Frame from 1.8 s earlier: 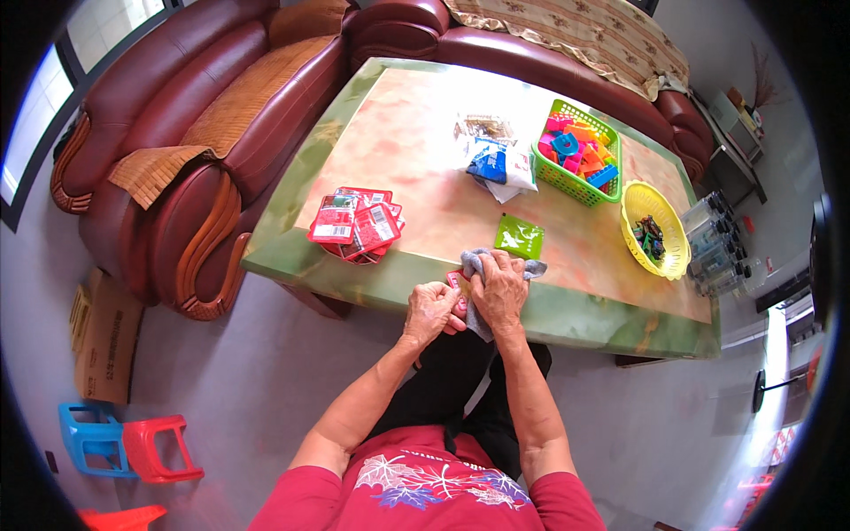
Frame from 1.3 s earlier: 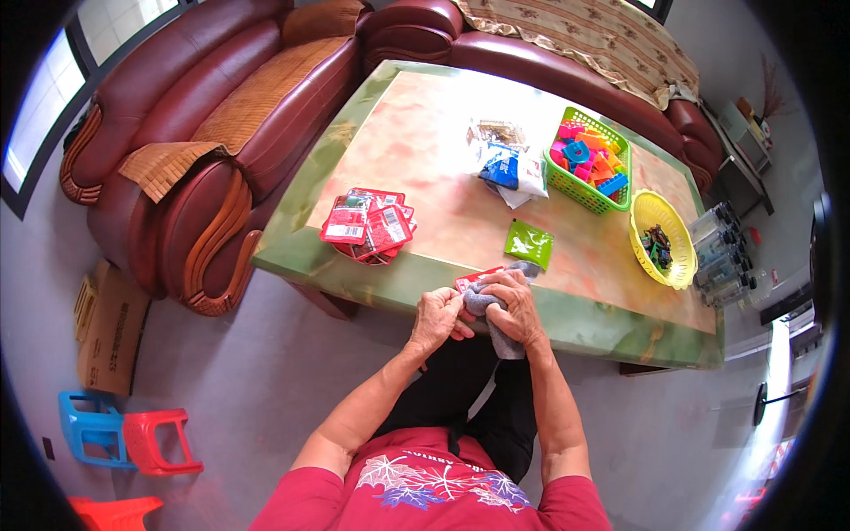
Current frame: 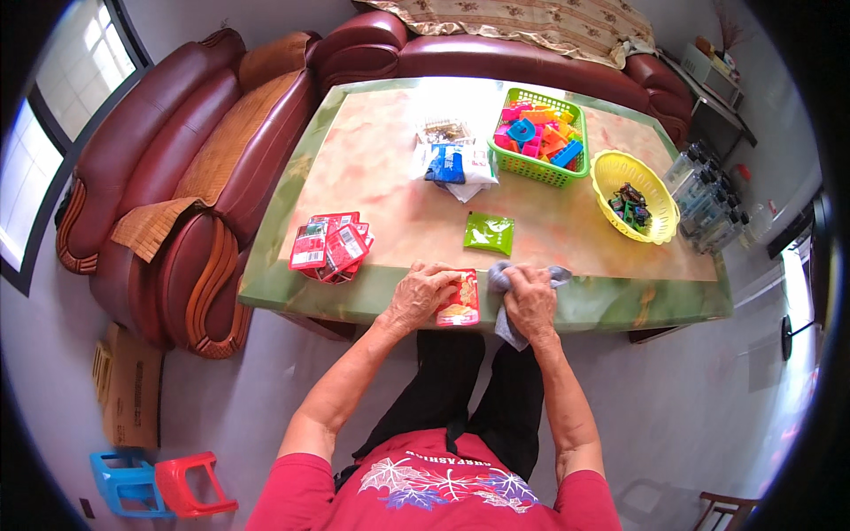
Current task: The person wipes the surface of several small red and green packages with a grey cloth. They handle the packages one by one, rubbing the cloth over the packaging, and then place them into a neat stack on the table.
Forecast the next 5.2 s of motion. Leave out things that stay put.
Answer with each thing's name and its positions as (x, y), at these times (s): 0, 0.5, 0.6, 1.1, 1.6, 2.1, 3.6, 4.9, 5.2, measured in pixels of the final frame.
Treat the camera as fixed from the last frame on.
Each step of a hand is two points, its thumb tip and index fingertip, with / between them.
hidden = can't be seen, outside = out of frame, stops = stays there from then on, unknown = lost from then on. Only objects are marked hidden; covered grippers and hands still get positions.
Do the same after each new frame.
grey cloth: (515, 289) (490, 308) (496, 312) (497, 297) (477, 283) (494, 312) (501, 331) (502, 313) (501, 311)
small red packet: (458, 297) (456, 291) (460, 292) (458, 293) (449, 295) (455, 293) (461, 300) (459, 301) (386, 280)
left hand: (453, 292)/(459, 278) (450, 296)/(451, 275) (450, 297)/(451, 275) (454, 299)/(445, 283) (454, 297)/(444, 281) (447, 295)/(443, 274) (460, 308)/(447, 278) (455, 291)/(447, 281) (378, 263)/(374, 252)
right hand: (505, 292)/(503, 274) (483, 318)/(476, 299) (492, 329)/(481, 311) (490, 300)/(489, 279) (470, 295)/(464, 269) (488, 320)/(480, 299) (501, 344)/(483, 331) (501, 321)/(490, 302) (501, 319)/(493, 299)

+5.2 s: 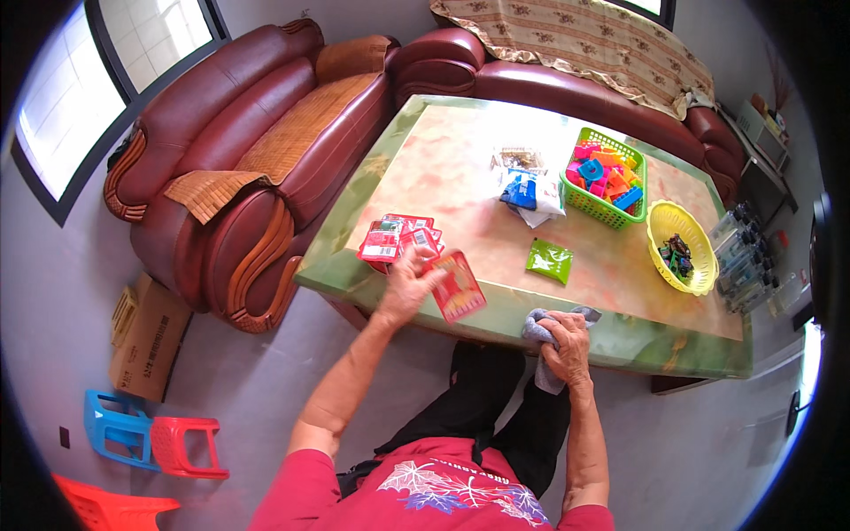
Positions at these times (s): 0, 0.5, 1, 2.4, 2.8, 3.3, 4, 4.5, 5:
grey cloth: (547, 335) (549, 332) (548, 335) (518, 312) (540, 292) (517, 296) (540, 338) (541, 281) (557, 336)
small red packet: (454, 284) (414, 241) stops
small green packet: (549, 260) (549, 260) (549, 260) (534, 289) (521, 294) (525, 295) (531, 296) (517, 292) (518, 326)
left hand: (445, 268)/(443, 257) (409, 216)/(411, 217) (415, 224)/(412, 213) (497, 336)/(505, 319) (504, 340)/(512, 319) (504, 341)/(509, 322) (505, 337)/(511, 318) (511, 344)/(516, 316) (487, 340)/(496, 333)
right hand: (546, 342)/(542, 322) (547, 344)/(544, 323) (549, 347)/(544, 325) (513, 318)/(516, 296) (531, 296)/(535, 277) (510, 302)/(510, 281) (534, 346)/(527, 325) (535, 281)/(532, 267) (555, 342)/(550, 321)

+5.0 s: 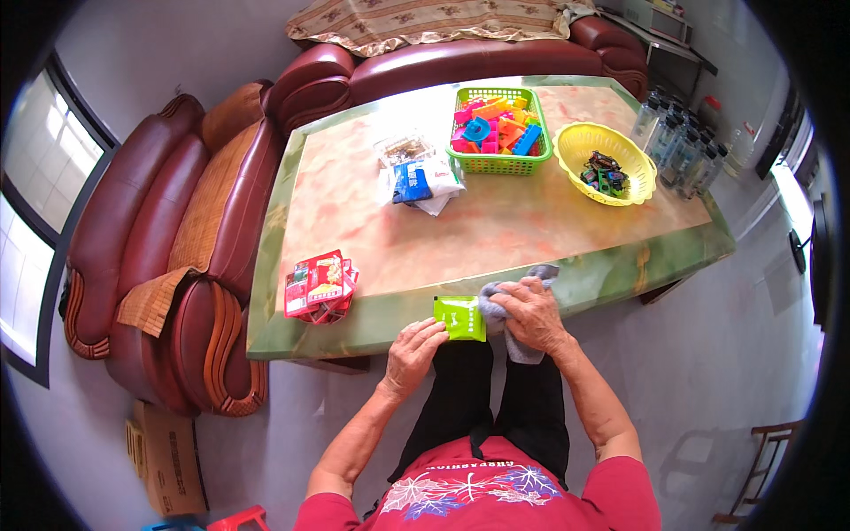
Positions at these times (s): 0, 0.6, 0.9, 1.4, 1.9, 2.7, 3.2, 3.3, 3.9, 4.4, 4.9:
grey cloth: (509, 308) (454, 313) (462, 279) (489, 319) (453, 301) (489, 277) (454, 280) (462, 264) (477, 302) (464, 297) (457, 285)
small green packet: (460, 319) (455, 285) (444, 301) (454, 315) (449, 297) (451, 286) (427, 283) (436, 280) (442, 276) (439, 274) (428, 273)
left hand: (439, 341)/(444, 332) (434, 304)/(439, 302) (436, 302)/(438, 300) (438, 303)/(440, 301) (430, 298)/(435, 299) (438, 302)/(440, 282) (443, 311)/(439, 290) (446, 311)/(441, 287) (451, 322)/(441, 291) stops
right hand: (509, 314)/(494, 297) (455, 318)/(441, 295) (454, 283)/(451, 265) (484, 332)/(472, 309) (451, 311)/(440, 294) (484, 280)/(478, 265) (450, 282)/(445, 260) (456, 269)/(455, 247) (475, 313)/(466, 287) (464, 307)/(450, 281) (457, 293)/(446, 269)

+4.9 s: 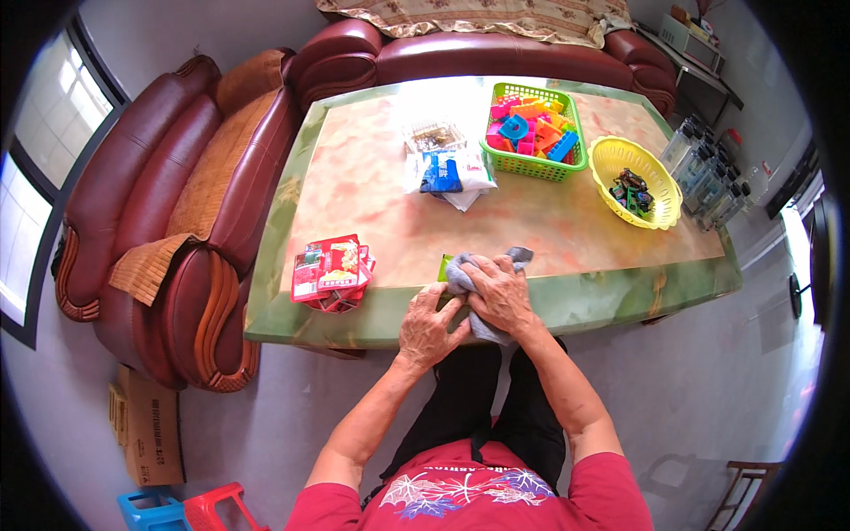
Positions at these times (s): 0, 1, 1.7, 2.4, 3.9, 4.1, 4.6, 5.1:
grey cloth: (475, 285) (481, 309) (486, 298) (513, 314) (483, 303) (469, 306) (471, 319) (484, 306)
small green packet: (449, 271) (460, 284) (461, 305) (472, 303) (452, 310) (444, 318) (460, 285) (453, 288)
left hand: (465, 322)/(460, 296) (434, 278)/(442, 260) (455, 299)/(457, 272) (460, 298)/(459, 277) (447, 279)/(437, 282) (442, 276)/(433, 280) (437, 271)/(428, 277) (434, 270)/(427, 276)
right hand: (474, 294)/(466, 267) (474, 321)/(460, 302) (481, 303)/(477, 274) (505, 326)/(492, 299) (476, 315)/(466, 288) (465, 317)/(458, 291) (465, 327)/(451, 310) (480, 312)/(468, 292)

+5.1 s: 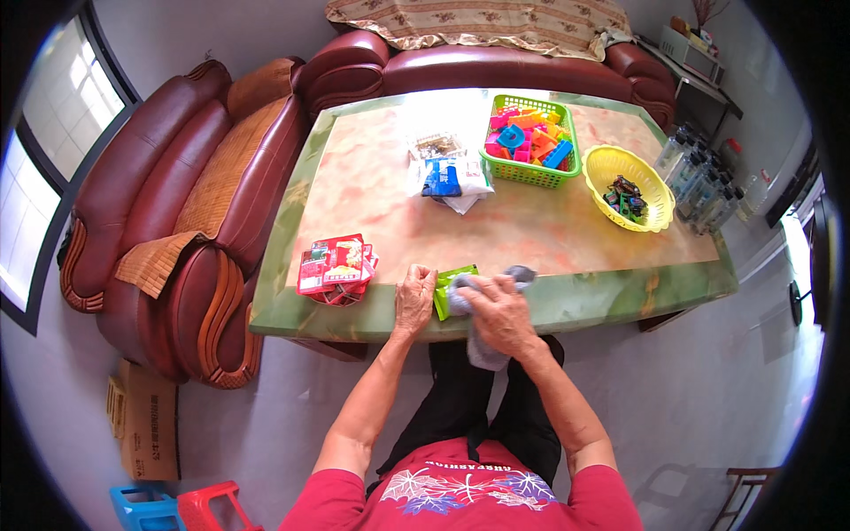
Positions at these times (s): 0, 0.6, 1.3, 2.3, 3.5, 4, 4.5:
grey cloth: (481, 304) (487, 266) (499, 314) stops
small green packet: (452, 289) (455, 290) (408, 262) (326, 261) stops
blue and white bag: (449, 177) (449, 177) (449, 177) (449, 177) (460, 194) (496, 217) (511, 203)
dish of silver-white sachets: (460, 203) (460, 203) (460, 203) (460, 203) (469, 223) (502, 202) (502, 202)
left hand: (434, 271)/(427, 277) (439, 272)/(431, 274) (382, 248)/(382, 249) (321, 260)/(315, 249) (448, 226)/(455, 227) (461, 230)/(460, 241) (488, 190)/(492, 192)
right hand: (477, 311)/(465, 291) (484, 268)/(479, 247) (502, 321)/(487, 303) (501, 323)/(486, 304) (494, 324)/(486, 299) stops

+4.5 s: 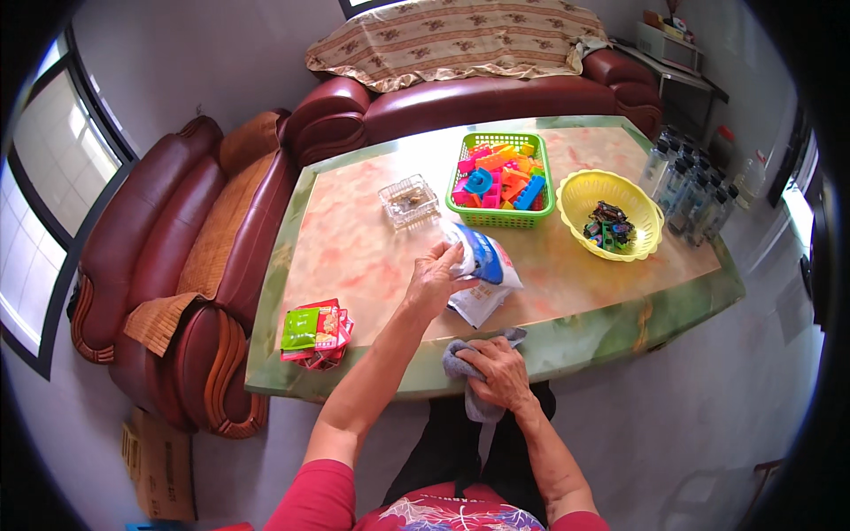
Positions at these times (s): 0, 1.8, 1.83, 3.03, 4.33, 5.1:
grey cloth: (473, 366) (476, 338) (477, 343) (437, 362) (487, 319) (463, 321)
blue and white bag: (479, 256) (420, 312) (422, 314) (431, 337) (449, 352) (456, 361)
left hand: (456, 244)/(462, 245) (444, 343)/(407, 319) (445, 344)/(409, 320) (455, 396)/(404, 339) (456, 369)/(409, 333) (459, 378)/(419, 352)
right hand: (474, 377)/(463, 354) (476, 332)/(469, 313) (475, 337)/(468, 319) (433, 373)/(419, 351) (482, 321)/(487, 303) (447, 330)/(456, 316)

